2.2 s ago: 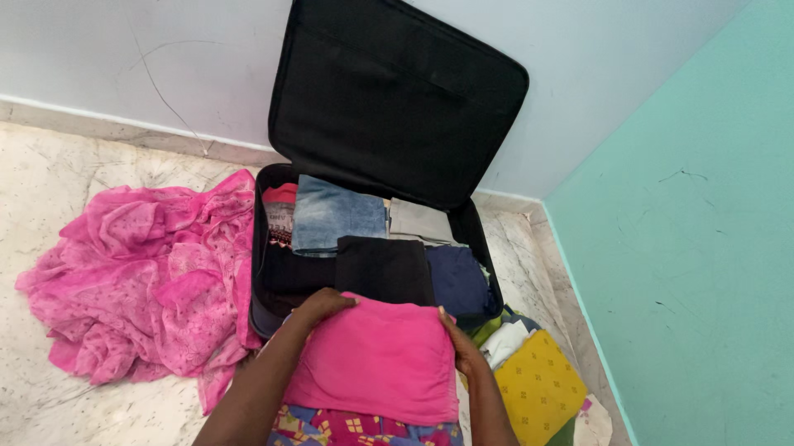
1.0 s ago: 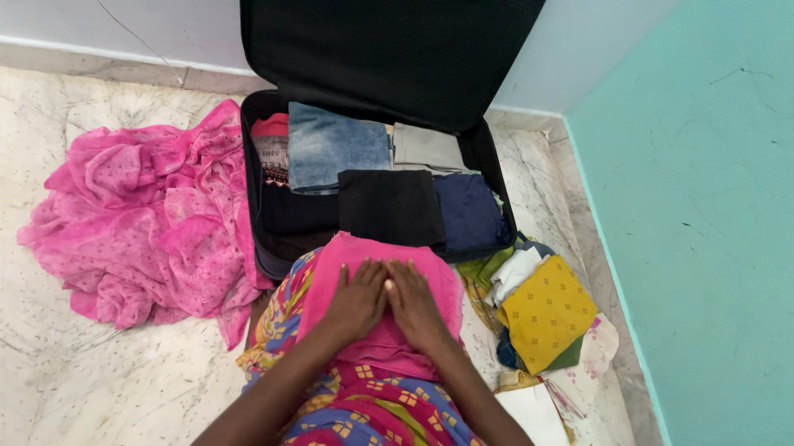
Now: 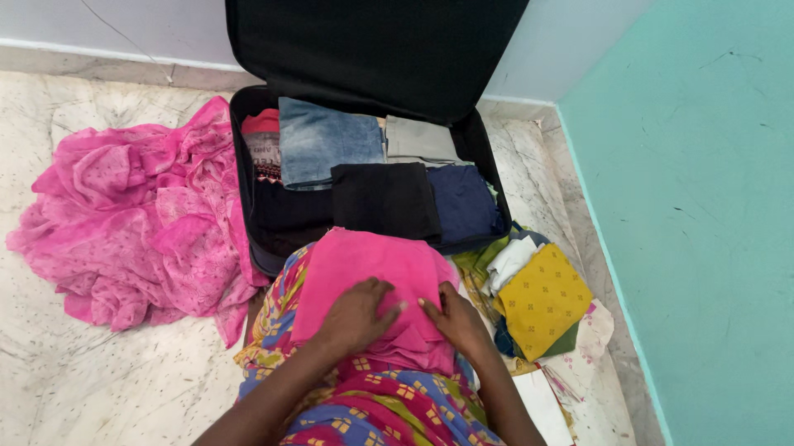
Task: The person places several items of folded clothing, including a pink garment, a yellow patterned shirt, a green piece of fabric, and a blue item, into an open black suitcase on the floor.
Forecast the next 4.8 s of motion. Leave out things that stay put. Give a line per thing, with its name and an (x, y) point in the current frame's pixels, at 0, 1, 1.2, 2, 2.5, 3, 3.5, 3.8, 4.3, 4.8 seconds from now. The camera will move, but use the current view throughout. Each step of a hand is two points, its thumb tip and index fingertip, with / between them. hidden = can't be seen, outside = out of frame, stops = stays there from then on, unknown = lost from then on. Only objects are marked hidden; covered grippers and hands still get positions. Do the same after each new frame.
plain pink folded garment: (376, 295) (379, 295) (381, 301) (386, 302) (382, 299) (380, 300) (381, 300) (380, 302) (408, 239) (374, 296)
left hand: (400, 308)/(389, 287) (405, 352)/(409, 341) (379, 284)/(376, 259) (362, 255)/(346, 223) (353, 255)/(347, 238) (388, 282)/(381, 248) (347, 253)/(332, 233) (344, 250)/(327, 238) (354, 207)/(349, 180) (282, 329)/(306, 339)
right hand: (420, 303)/(438, 302) (445, 297)/(453, 294) (389, 294)/(392, 270) (433, 262)/(448, 244) (414, 256)/(420, 241) (399, 274)/(411, 249) (429, 259)/(437, 246) (452, 258)/(441, 261) (472, 233)/(493, 216) (436, 345)/(424, 313)

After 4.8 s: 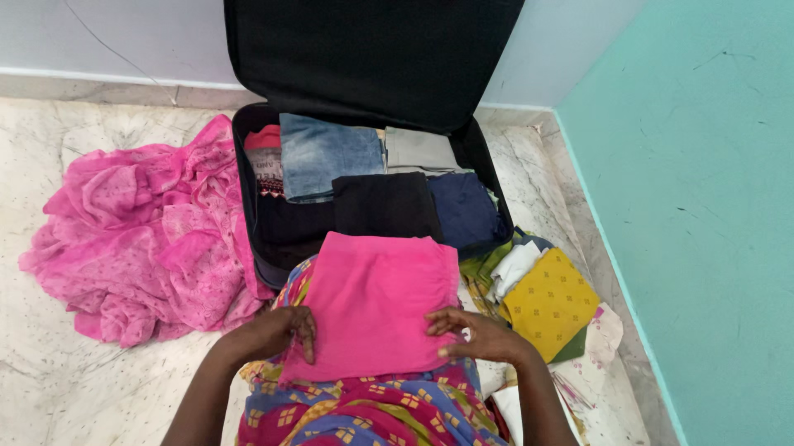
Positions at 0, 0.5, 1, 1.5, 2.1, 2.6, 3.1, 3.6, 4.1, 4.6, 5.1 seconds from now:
left hand: (288, 342)/(312, 351) (388, 311)/(379, 278) (321, 264)/(306, 262) (365, 272)/(357, 249) (388, 288)/(380, 260) (334, 262)/(326, 246) (385, 283)/(382, 258) (361, 270)/(350, 241) (360, 264)/(353, 244) (386, 314)/(385, 283) (380, 285)/(373, 256)
right hand: (438, 352)/(425, 321) (386, 306)/(389, 274) (444, 271)/(455, 255) (404, 279)/(411, 258) (397, 288)/(405, 263) (451, 261)/(452, 257) (403, 283)/(414, 258) (427, 270)/(448, 252) (430, 260)/(439, 246) (394, 316)/(396, 287) (401, 284)/(406, 258)

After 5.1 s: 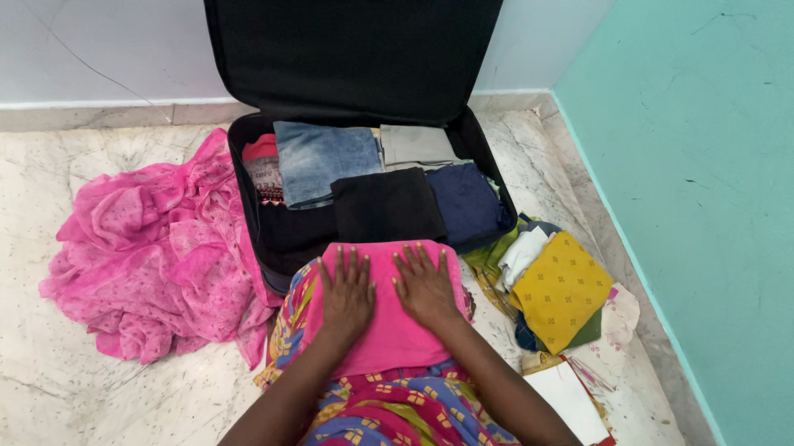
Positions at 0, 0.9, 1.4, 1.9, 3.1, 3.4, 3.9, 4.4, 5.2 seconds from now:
left hand: (374, 283)/(365, 254) (383, 311)/(377, 280) (359, 266)/(345, 243) (381, 310)/(372, 280) (358, 266)/(347, 246) (362, 282)/(353, 253) (366, 276)/(356, 251) (351, 254)/(347, 247) (312, 308)/(321, 314)
right hand: (395, 280)/(399, 253) (388, 313)/(386, 284) (403, 262)/(406, 244) (385, 313)/(383, 286) (408, 260)/(409, 246) (414, 269)/(426, 248) (400, 268)/(401, 249) (428, 250)/(428, 242) (451, 325)/(434, 301)

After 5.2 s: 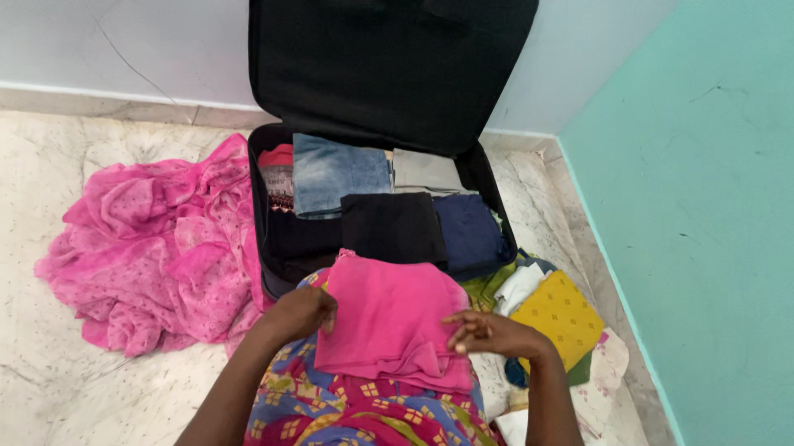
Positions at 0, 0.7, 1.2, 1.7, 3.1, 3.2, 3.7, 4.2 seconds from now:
left hand: (321, 319)/(329, 325) (356, 293)/(340, 265) (373, 309)/(363, 277) (402, 329)/(397, 287) (401, 317)/(398, 287) (396, 316)/(390, 286) (364, 290)/(349, 261) (379, 307)/(376, 281)
right hand: (457, 350)/(440, 325) (437, 296)/(446, 280) (433, 317)/(453, 303) (443, 329)/(459, 316) (408, 304)/(415, 281) (404, 305)/(411, 280) (438, 285)/(452, 270) (400, 298)/(399, 280)

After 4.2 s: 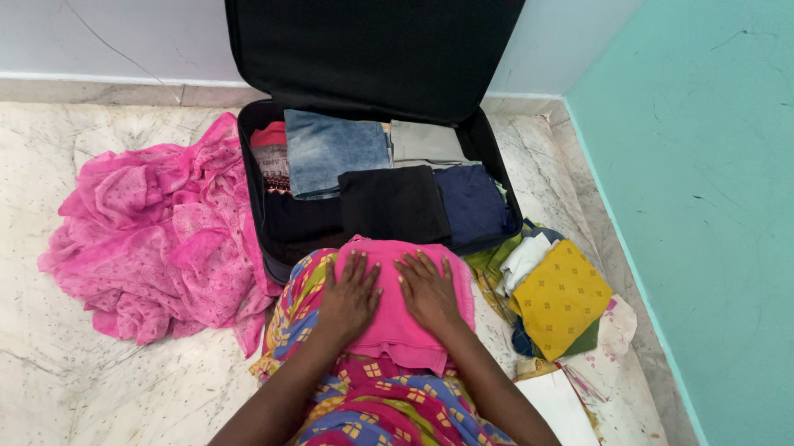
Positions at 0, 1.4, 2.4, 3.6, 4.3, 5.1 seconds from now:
left hand: (379, 290)/(375, 264) (302, 302)/(321, 307) (356, 266)/(338, 237) (384, 289)/(378, 261) (350, 254)/(329, 246) (356, 244)/(359, 242)
right hand: (400, 280)/(398, 262) (459, 337)/(442, 314) (426, 262)/(440, 243) (396, 286)/(396, 263) (442, 272)/(451, 270) (444, 284)/(459, 256)

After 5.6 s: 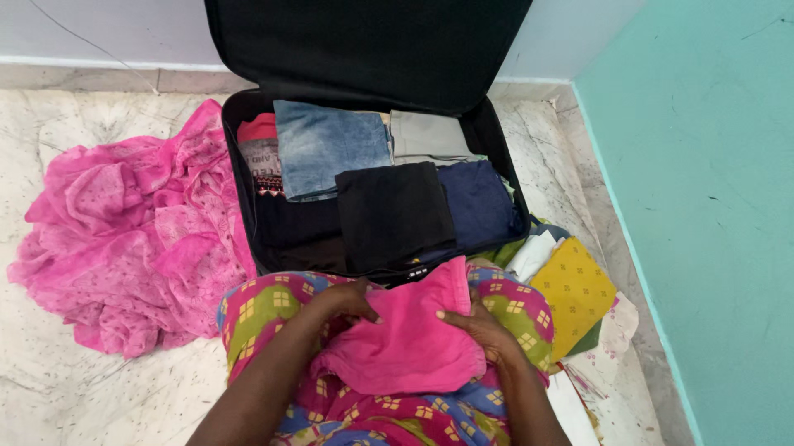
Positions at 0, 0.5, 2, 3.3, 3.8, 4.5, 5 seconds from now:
plain pink folded garment: (407, 334) (425, 282) (471, 136) stops
yellow patterned folded shirt: (571, 294) (571, 294) (564, 276) (621, 293) (576, 284) (453, 327) (434, 324)
left hand: (379, 320)/(369, 286) (380, 247)/(380, 221) (363, 234)/(364, 223) (400, 231)/(400, 215) (383, 253)/(415, 230) (402, 316)/(396, 279) (357, 263)/(333, 231)
right hand: (439, 316)/(448, 290) (470, 279)/(489, 242) (505, 323)/(520, 314) (628, 292)/(620, 279) (592, 309)/(565, 291) (396, 322)/(404, 283) (463, 286)/(470, 275)

